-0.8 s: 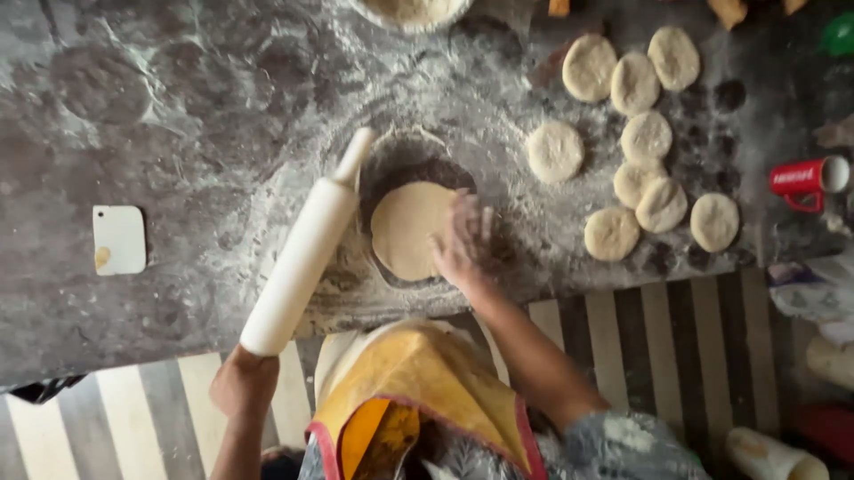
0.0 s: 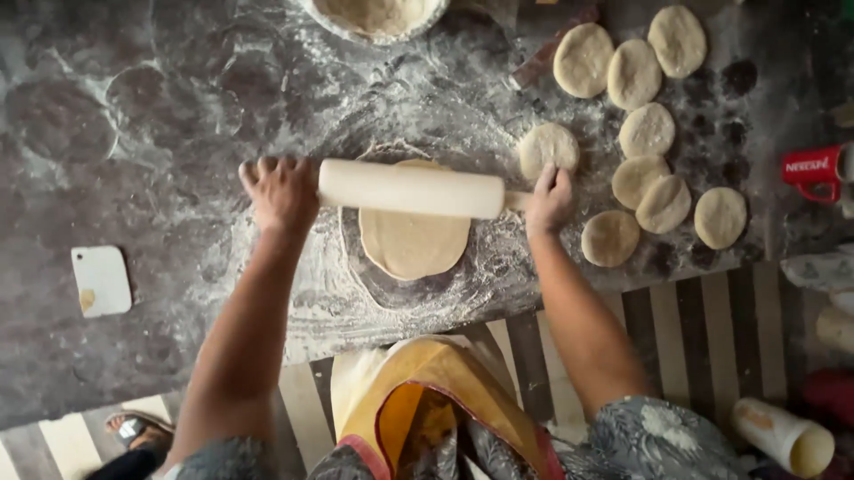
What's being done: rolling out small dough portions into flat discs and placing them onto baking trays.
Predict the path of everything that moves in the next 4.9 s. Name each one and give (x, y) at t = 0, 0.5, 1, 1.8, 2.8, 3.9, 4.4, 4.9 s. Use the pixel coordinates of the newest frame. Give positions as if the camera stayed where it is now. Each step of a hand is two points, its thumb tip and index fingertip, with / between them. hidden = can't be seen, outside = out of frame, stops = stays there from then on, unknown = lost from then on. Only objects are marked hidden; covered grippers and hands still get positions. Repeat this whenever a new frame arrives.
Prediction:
white rolling pin: (411, 189) (410, 217) (420, 276) (436, 289) (371, 251) (149, 252) (110, 246) (110, 246)
flat dough disc: (415, 227) (415, 227) (415, 227) (415, 227) (415, 227) (344, 233) (192, 347) (39, 479)
left hand: (304, 192)/(305, 177) (306, 220)/(308, 208) (323, 318)/(326, 302) (371, 360)/(367, 352) (314, 327)/(305, 324) (172, 353)/(144, 348) (199, 311)/(231, 292) (45, 403)/(110, 373)
right hand: (548, 169)/(545, 175) (537, 180)/(535, 191) (526, 190)/(526, 203) (481, 153)/(489, 156) (443, 150)/(450, 157) (378, 205)/(383, 195) (278, 336)/(274, 327) (250, 283)/(242, 244)

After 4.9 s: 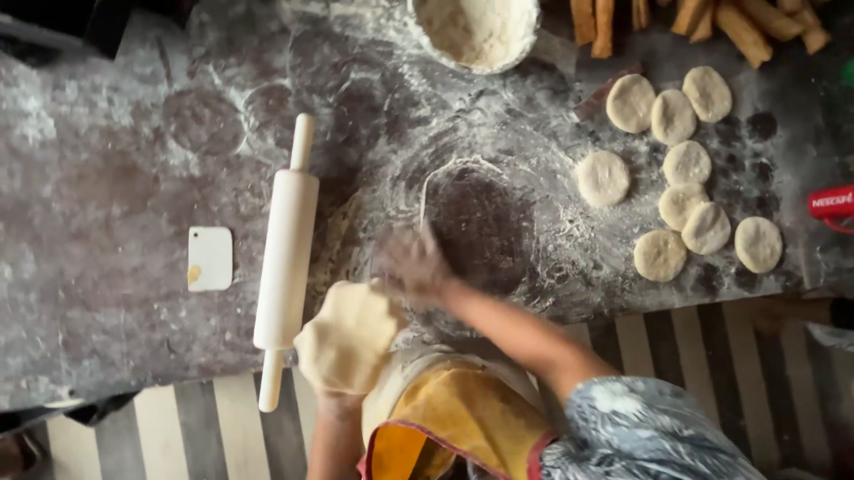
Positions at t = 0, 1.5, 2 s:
flat dough disc: (348, 336) (494, 218) (494, 218)
left hand: (309, 318)/(354, 295) (434, 270)/(412, 249) (355, 301)/(326, 290)
right hand: (394, 287)/(386, 252) (681, 163)/(666, 152) (507, 168)/(506, 147)

